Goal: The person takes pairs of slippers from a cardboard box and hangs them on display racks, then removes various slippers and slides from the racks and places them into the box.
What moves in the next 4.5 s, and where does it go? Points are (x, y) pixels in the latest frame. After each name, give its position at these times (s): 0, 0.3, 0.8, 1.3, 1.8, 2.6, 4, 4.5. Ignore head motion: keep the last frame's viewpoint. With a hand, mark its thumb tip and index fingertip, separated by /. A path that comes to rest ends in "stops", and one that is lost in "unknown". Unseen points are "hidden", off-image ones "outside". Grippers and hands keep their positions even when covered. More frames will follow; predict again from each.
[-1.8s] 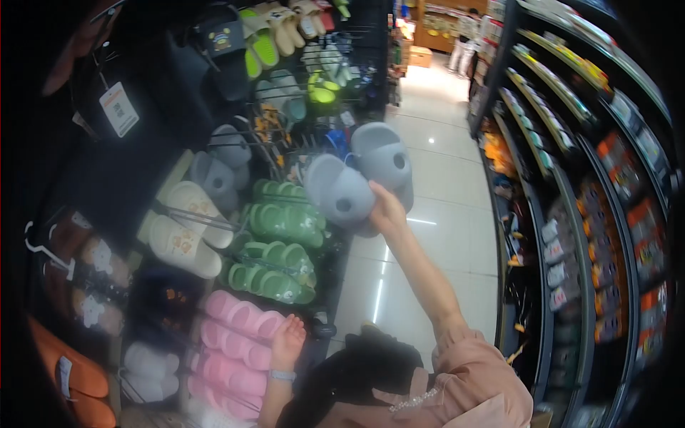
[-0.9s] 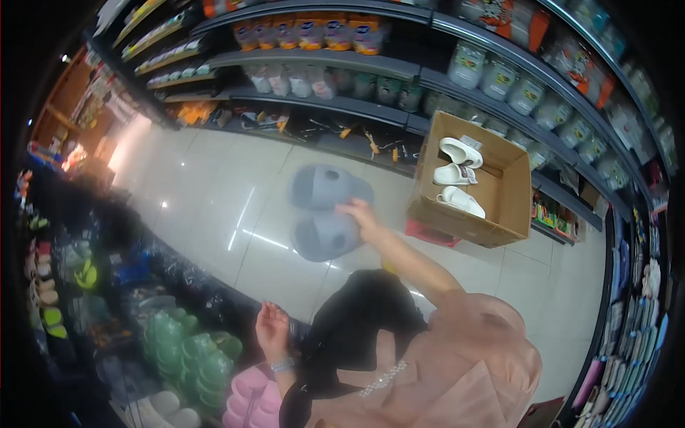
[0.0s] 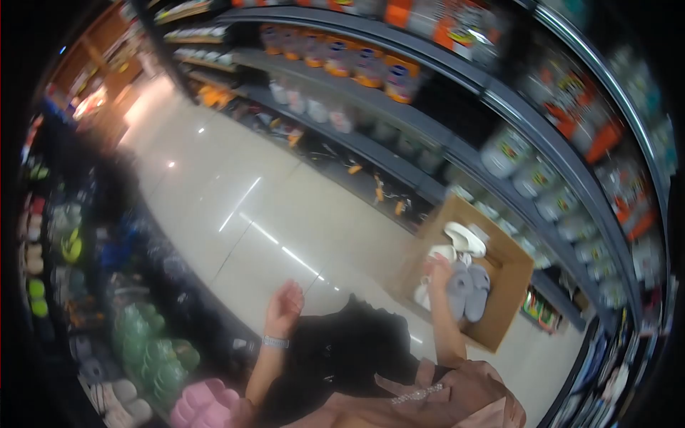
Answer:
black flip-flops with orange stars: (81, 311) (81, 311) (81, 311) (81, 311) (81, 311) (92, 303) (176, 218) (237, 196)
pair of mint green clogs: (64, 218) (64, 218) (64, 218) (64, 218) (64, 218) (63, 217) (103, 223) (154, 259)
left hand: (286, 286)/(289, 282) (238, 285)/(242, 283) (147, 262)/(149, 258) (99, 250)/(100, 249) (65, 300)/(62, 306) (64, 291)/(66, 290) (124, 190)/(127, 184) (179, 171)/(179, 169)
right hand: (434, 259)/(435, 254) (292, 221)/(290, 220) (274, 227)/(276, 228) (227, 180)/(229, 182) (131, 195)/(133, 197) (73, 207)/(71, 204) (101, 217)/(97, 221) (147, 260)/(146, 268)

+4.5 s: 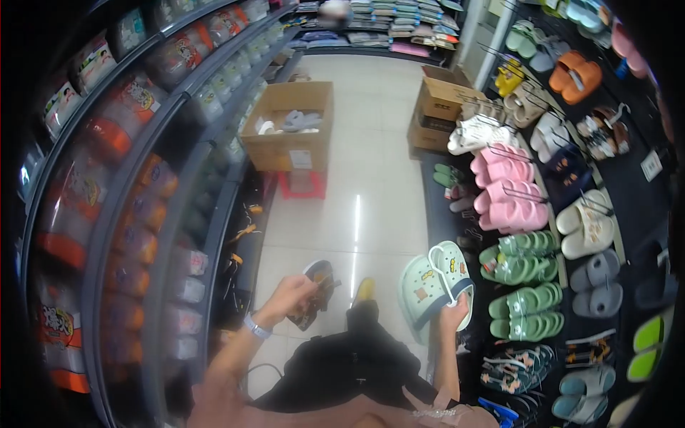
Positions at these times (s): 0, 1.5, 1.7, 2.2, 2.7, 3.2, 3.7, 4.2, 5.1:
black flip-flops with orange stars: (311, 294) (274, 125) (268, 138) (268, 138) (268, 138) (268, 138) hidden hidden hidden
pair of mint green clogs: (436, 289) (326, 91) (312, 81) (278, 110) (288, 121) stops
left hand: (316, 285)/(314, 294) (274, 100)/(276, 102) (265, 121)/(265, 126) (287, 129)/(286, 135) (286, 151)/(287, 152) (367, 276)/(367, 277) (406, 301)/(405, 299) (387, 390)/(386, 386) outside
right hand: (445, 294)/(453, 288) (335, 93)/(338, 90) (321, 82)/(323, 80) (292, 112)/(288, 107) (302, 123)/(300, 125) (293, 196)/(293, 199) (311, 272)/(310, 271) (277, 347)/(276, 343) outside

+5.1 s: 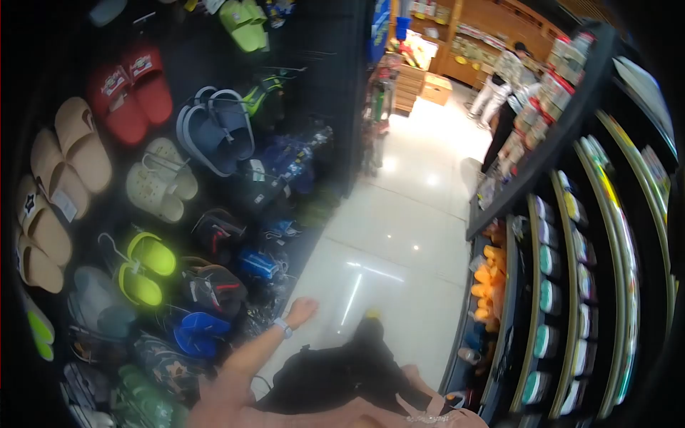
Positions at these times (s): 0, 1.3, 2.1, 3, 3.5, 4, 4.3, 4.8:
navy slides with white striped edges: (219, 134) (217, 129) (246, 143) (303, 253) (348, 382) outside outside outside
black slides with lime green straps: (262, 98) (262, 98) (261, 95) (306, 150) (270, 312) outside outside outside
left hand: (316, 305)/(318, 304) (231, 133)/(221, 134) (257, 132)/(247, 131) (324, 246)/(312, 243) (369, 381)/(360, 390) outside outside unknown
right hand: (396, 370)/(397, 372) (296, 130)/(294, 128) (270, 96)/(269, 94) (317, 142)/(318, 143) (270, 293)/(270, 287) (212, 427)/(211, 422) outside outside

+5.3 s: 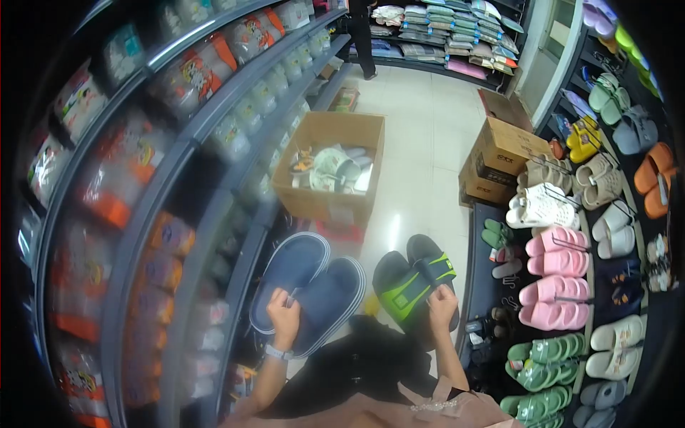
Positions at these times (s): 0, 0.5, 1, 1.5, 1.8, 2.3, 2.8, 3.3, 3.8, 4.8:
navy slides with white striped edges: (307, 293) (312, 198) (322, 140) (316, 140) (325, 143) stops
black slides with lime green straps: (415, 287) (397, 200) (371, 169) (347, 129) (359, 149) stops
left hand: (293, 302)/(288, 302) (300, 182)/(297, 181) (316, 120)/(315, 119) (313, 139)/(314, 137) (323, 132)/(325, 128) (386, 194)/(387, 195) (400, 334)/(401, 333) (396, 417)/(398, 413) outside outside
right hand: (435, 292)/(438, 297) (409, 187)/(413, 190) (376, 143)/(378, 143) (351, 108)/(352, 107) (359, 162)/(361, 162) (386, 310)/(383, 310) (321, 383)/(319, 381) outside outside outside

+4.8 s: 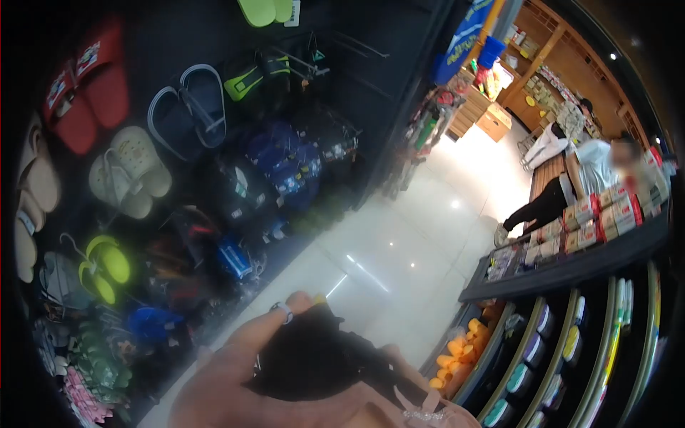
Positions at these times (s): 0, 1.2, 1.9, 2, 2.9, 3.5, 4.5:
black slides with printed straps: (341, 147) (341, 147) (338, 144) (339, 144) (327, 240) (304, 377) outside
black slides with printed straps: (333, 134) (333, 134) (328, 129) (328, 129) (354, 161) (300, 252) (194, 404)
left hand: (312, 304)/(310, 305) (339, 146)/(338, 145) (351, 137)/(341, 132) (351, 136)/(343, 132) (329, 235)/(329, 241) (316, 384)/(319, 381) outside
right hand: (376, 349)/(377, 350) (348, 125)/(345, 130) (337, 121)/(335, 120) (336, 122)/(334, 122) (363, 145)/(369, 153) (308, 248)/(313, 247) (196, 411)/(199, 409)

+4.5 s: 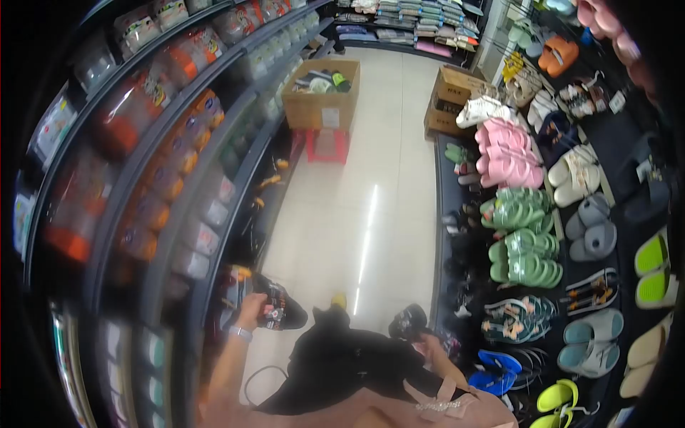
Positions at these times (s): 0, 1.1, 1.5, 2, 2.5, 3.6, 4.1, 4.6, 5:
black slides with printed straps: (274, 305) (315, 58) (324, 76) (321, 81) (323, 72) hidden hidden hidden hidden
black slides with printed straps: (424, 333) (382, 140) (362, 72) (337, 35) (333, 54) hidden hidden hidden hidden
left hand: (265, 296)/(266, 297) (304, 53)/(306, 55) (312, 75)/(310, 76) (312, 88)/(310, 88) (323, 78)/(324, 79) (368, 217)/(369, 218) (396, 315)/(397, 315) (384, 397)/(387, 394) outside
right hand: (419, 333)/(417, 335) (388, 141)/(388, 146) (378, 63)/(377, 68) (351, 28)/(347, 30) (355, 94)/(355, 96) (317, 260)/(316, 258) (332, 357)/(333, 354) (276, 365)/(278, 362) outside

